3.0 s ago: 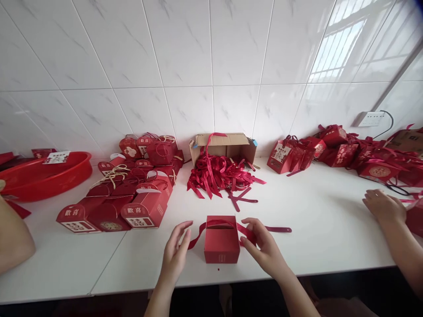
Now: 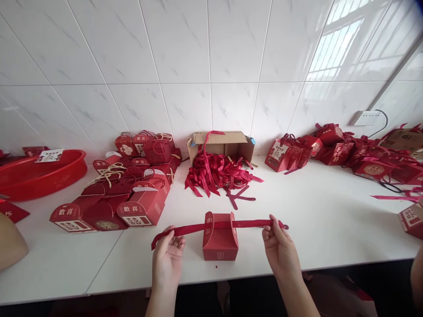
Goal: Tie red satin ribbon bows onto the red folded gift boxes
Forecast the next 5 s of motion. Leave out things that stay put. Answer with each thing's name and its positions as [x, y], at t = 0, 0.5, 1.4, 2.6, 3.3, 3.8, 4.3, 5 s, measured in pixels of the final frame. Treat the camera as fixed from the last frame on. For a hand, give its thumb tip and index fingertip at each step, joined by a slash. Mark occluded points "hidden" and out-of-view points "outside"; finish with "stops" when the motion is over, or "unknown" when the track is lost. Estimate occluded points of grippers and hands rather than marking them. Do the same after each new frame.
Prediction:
red satin ribbon: [221, 225] [221, 224] [219, 229] [218, 196] [216, 191] [217, 187] [218, 208] [216, 230]
left hand: [175, 230]/[173, 227] [162, 221]/[164, 220] [197, 175]/[198, 183] [221, 181]/[196, 176] [212, 179]/[211, 171] [209, 177]/[215, 168] [170, 204]/[175, 194] [201, 228]/[206, 219]
right hand: [275, 220]/[273, 218] [278, 218]/[276, 217] [241, 179]/[238, 185] [224, 189]/[215, 191] [231, 189]/[219, 194] [230, 186]/[219, 185] [274, 206]/[268, 213] [221, 246]/[218, 211]

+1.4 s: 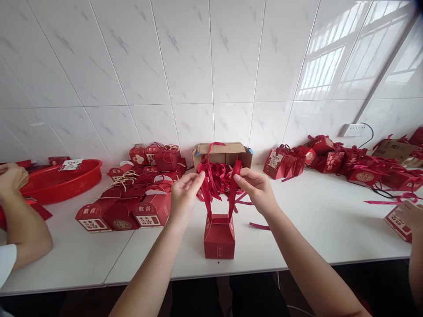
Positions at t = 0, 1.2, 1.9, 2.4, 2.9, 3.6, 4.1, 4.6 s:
red satin ribbon: [220, 214] [219, 188] [218, 187] [219, 183] [220, 203] [218, 226] stops
left hand: [204, 174]/[204, 181] [221, 178]/[203, 174] [215, 178]/[214, 173] [213, 176]/[217, 169] [182, 200]/[186, 190] [205, 225]/[210, 217] [213, 225]/[206, 209] [215, 226]/[205, 230]
right hand: [236, 176]/[234, 182] [223, 182]/[217, 185] [229, 185]/[220, 190] [228, 182]/[220, 182] [265, 202]/[262, 209] [222, 238]/[220, 209] [224, 229]/[221, 209] [232, 219]/[240, 231]

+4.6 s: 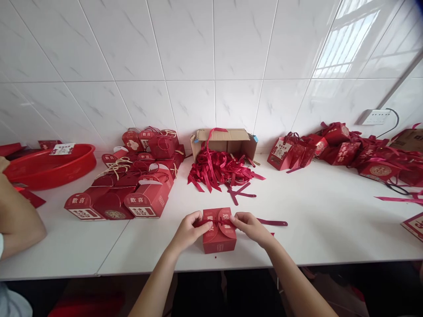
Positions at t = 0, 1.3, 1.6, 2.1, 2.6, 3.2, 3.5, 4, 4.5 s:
red folded gift box: [219, 231] [225, 234] [226, 236] [223, 235] [219, 242] stops
red satin ribbon: [218, 223] [234, 217] [228, 216] [226, 221] [223, 218] [222, 218] [222, 221] [224, 221] [226, 221]
left hand: [212, 222]/[202, 226] [219, 211]/[214, 203] [220, 216]/[215, 207] [213, 218]/[205, 231] [235, 196]/[237, 206] [218, 223]/[216, 227] [221, 226]/[217, 227] [221, 224]/[215, 227] [221, 220]/[218, 218]
right hand: [231, 216]/[240, 227] [244, 220]/[240, 222] [228, 219]/[224, 224] [229, 219]/[225, 226] [223, 229]/[226, 237] [225, 220]/[228, 213] [228, 224]/[223, 221] [229, 224]/[225, 224] [227, 223]/[226, 236]

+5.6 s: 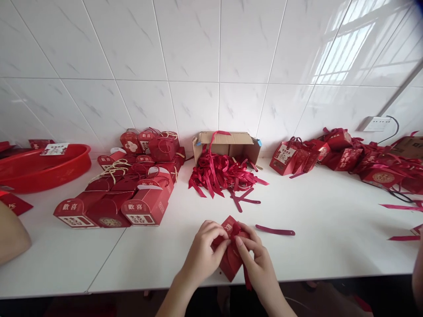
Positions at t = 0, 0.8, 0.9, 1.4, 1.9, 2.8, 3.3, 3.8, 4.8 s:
red satin ribbon: [235, 233] [235, 242] [234, 243] [236, 250] [237, 251] [236, 252] [237, 242] stops
left hand: [226, 238]/[227, 244] [224, 236]/[226, 244] [224, 237]/[228, 241] [217, 233]/[229, 225] [230, 238]/[229, 241] [236, 239]/[232, 254] [233, 229]/[234, 238] [236, 239]/[231, 239] [235, 234]/[223, 245]
right hand: [237, 241]/[229, 242] [236, 231]/[230, 230] [239, 233]/[230, 233] [241, 245]/[225, 249] [244, 243]/[226, 250] [245, 248]/[228, 256] [245, 248]/[228, 253] [246, 236]/[246, 234] [246, 231]/[248, 226]

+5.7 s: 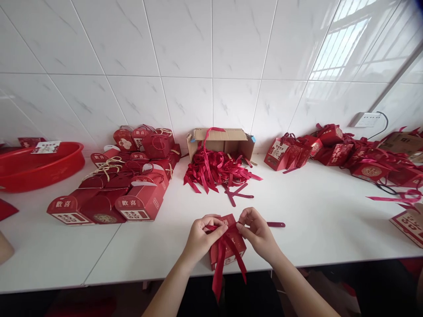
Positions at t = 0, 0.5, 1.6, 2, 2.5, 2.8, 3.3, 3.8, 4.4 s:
red folded gift box: [227, 243] [227, 242] [225, 245] [226, 243] [307, 176] [331, 165] stops
red satin ribbon: [226, 232] [226, 236] [221, 238] [224, 233] [316, 167] [333, 155] stops
red folded gift box: [139, 201] [139, 201] [139, 201] [139, 201] [139, 201] [139, 201] [145, 201] [191, 233] [190, 235]
dark red handle strap: [274, 225] [274, 225] [274, 225] [274, 225] [274, 225] [274, 225] [267, 228] [262, 230] hidden
left hand: [226, 225]/[225, 230] [228, 233]/[221, 239] [218, 216]/[214, 232] [199, 212]/[199, 208] [196, 228]/[197, 228] [176, 228]/[168, 221] [151, 206]/[135, 198] [189, 249]/[173, 225] [186, 250]/[172, 226]
right hand: [239, 223]/[243, 221] [240, 225]/[250, 225] [226, 234]/[228, 241] [233, 233]/[231, 238] [329, 159]/[330, 161] [291, 206]/[290, 208] [271, 234]/[268, 230] [271, 236]/[269, 239] [239, 182]/[236, 183]

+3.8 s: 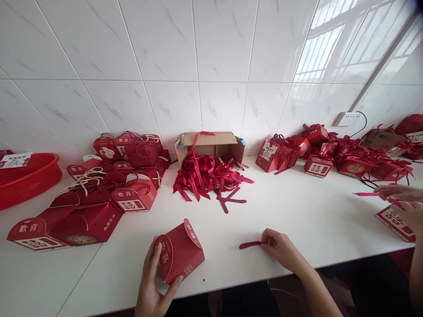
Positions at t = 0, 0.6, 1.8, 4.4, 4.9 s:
red folded gift box: [180, 252] [179, 254] [205, 242] stops
red satin ribbon: hidden [228, 186] [268, 209] [246, 264] [252, 264]
left hand: [177, 270]/[159, 244] [174, 272]/[159, 245] [197, 264]/[182, 242] unknown
right hand: [265, 245]/[264, 248] [231, 189]/[228, 190] [277, 197]/[274, 193] [267, 202]/[265, 194] [270, 199]/[274, 184]

